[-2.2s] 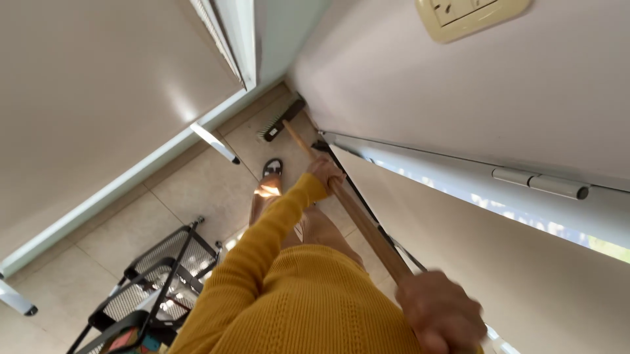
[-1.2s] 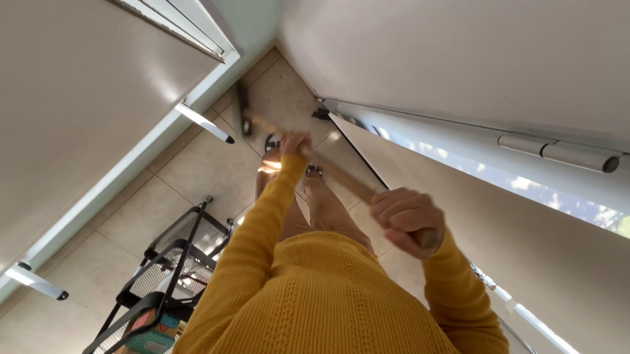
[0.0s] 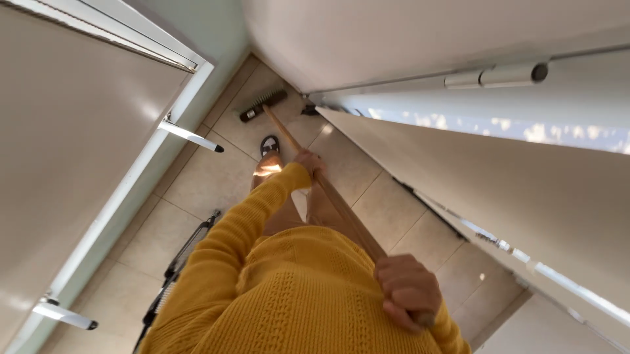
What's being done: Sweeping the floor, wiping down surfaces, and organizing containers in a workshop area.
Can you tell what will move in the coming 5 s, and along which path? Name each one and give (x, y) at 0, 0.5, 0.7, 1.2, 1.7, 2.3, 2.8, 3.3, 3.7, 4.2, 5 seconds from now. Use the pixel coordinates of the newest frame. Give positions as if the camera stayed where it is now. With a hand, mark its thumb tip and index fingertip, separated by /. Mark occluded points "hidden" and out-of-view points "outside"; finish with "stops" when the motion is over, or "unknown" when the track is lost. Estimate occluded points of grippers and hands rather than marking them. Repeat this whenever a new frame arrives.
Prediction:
wooden-handled broom: (299, 150) (311, 152) (301, 157) (342, 186) (357, 197) (350, 208) (402, 237) (403, 238) (406, 269) (369, 276) (339, 297)
left hand: (311, 173)/(313, 175) (327, 184)/(329, 185) (322, 188)/(321, 189) (369, 213)/(369, 215) (390, 232)/(390, 234) (382, 229)/(382, 233) (439, 274)/(441, 278) (446, 282)/(444, 285) (440, 315)/(431, 316) (396, 337)/(391, 344) outside
right hand: (377, 299)/(406, 302) (400, 293)/(415, 308) (419, 327)/(433, 332) (475, 352)/(494, 353) outside outside outside outside outside outside outside

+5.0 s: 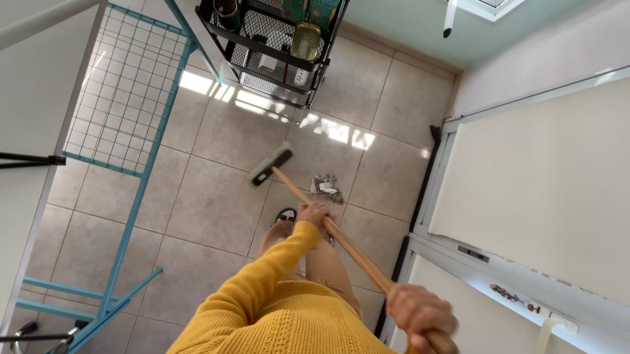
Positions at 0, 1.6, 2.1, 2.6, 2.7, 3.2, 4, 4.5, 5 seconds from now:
wooden-handled broom: (317, 210) (475, 217) (486, 219) stops
gold and teal tin lid: (306, 42) (306, 42) (306, 42) (308, 50) (307, 48) (326, 98) (270, 295) outside outside
left hand: (337, 215)/(328, 219) (395, 230)/(384, 212) (294, 64)/(295, 57) (295, 52)/(290, 38) (294, 47)/(291, 35) (317, 106)/(309, 86) (246, 329)/(230, 299) outside outside
right hand: (408, 324)/(415, 327) (628, 227)/outside unknown

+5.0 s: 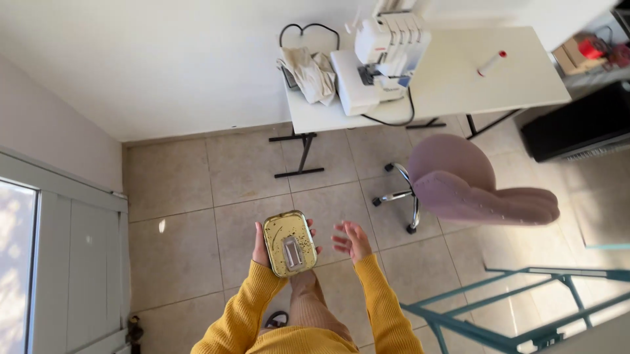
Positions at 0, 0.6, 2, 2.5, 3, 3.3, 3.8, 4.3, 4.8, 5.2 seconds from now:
gold and teal tin lid: (289, 243) (234, 205) outside outside outside outside outside outside outside outside
beige cloth rag: (309, 74) (305, 70) outside outside outside hidden hidden hidden hidden hidden
left hand: (249, 219)/(298, 212) (194, 207)/(228, 192) outside outside outside outside outside outside outside outside
right hand: (347, 222)/(342, 219) (307, 98)/(314, 109) outside outside outside outside outside outside outside outside

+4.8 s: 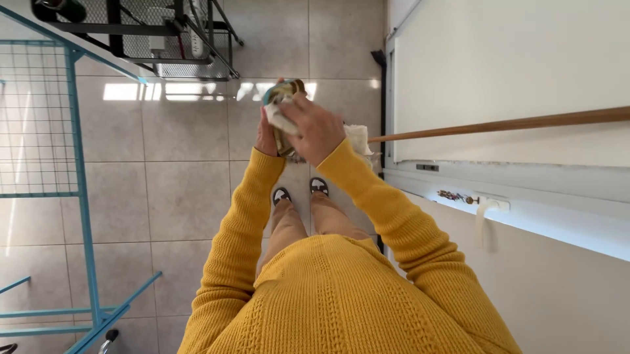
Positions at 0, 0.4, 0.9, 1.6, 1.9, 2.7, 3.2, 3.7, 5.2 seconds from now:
gold and teal tin lid: (282, 113) (280, 109) (285, 118) (303, 120) (309, 97) (332, 121) (321, 120) (297, 133) outside
beige cloth rag: (282, 116) (283, 114) (308, 155) (323, 114) (330, 144) (368, 151) (361, 143) (323, 164) outside
left hand: (261, 107)/(280, 80) (260, 105)/(273, 81) (251, 106)/(274, 83) (284, 109)/(304, 89) (298, 106)/(303, 83) (346, 130)/(331, 102) (339, 124)/(316, 99) (308, 134)/(290, 117) outside
right hand: (282, 126)/(280, 102) (279, 140)/(282, 123) (310, 163)/(295, 147) (322, 135)/(319, 124) (325, 147)/(324, 134) (358, 133)/(364, 114) (353, 128)/(353, 112) (329, 175)/(319, 162) (7, 228)/outside

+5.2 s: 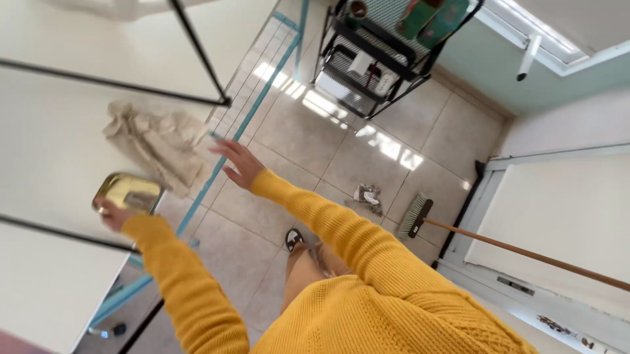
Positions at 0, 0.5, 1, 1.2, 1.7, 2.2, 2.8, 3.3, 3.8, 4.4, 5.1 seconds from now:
gold and teal tin lid: (129, 195) hidden hidden hidden hidden hidden (93, 188) (86, 186) hidden hidden hidden
open tin of dried herbs: (415, 18) (415, 18) (415, 18) (415, 18) (415, 18) (415, 18) (415, 18) (415, 18) (415, 18) outside outside
right hand: (227, 171)/(215, 151) (411, 91)/(436, 66) (421, 47)/(436, 1) (428, 49)/outside (430, 58)/(451, 9) (421, 51)/(442, 1) (386, 57)/(392, 71) (373, 83)/(371, 81) (431, 11)/(439, 12) outside outside

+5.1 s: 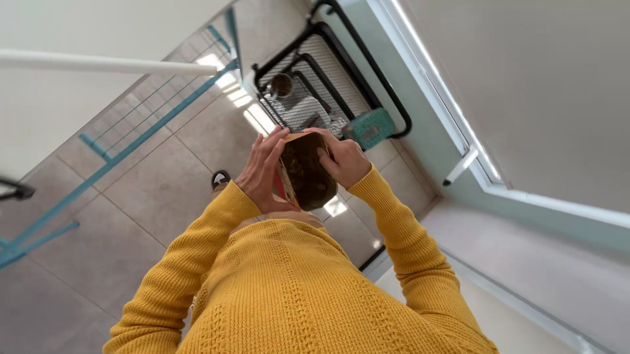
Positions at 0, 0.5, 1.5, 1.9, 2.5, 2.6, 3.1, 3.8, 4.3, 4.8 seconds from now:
open tin of dried herbs: (306, 171) (119, 259) outside outside outside outside outside outside outside outside
left hand: (303, 213)/(281, 140) (152, 274)/(11, 276) outside outside outside outside outside outside outside outside
right hand: (320, 148)/(311, 124) (128, 236)/(99, 193) outside outside outside outside outside outside outside outside

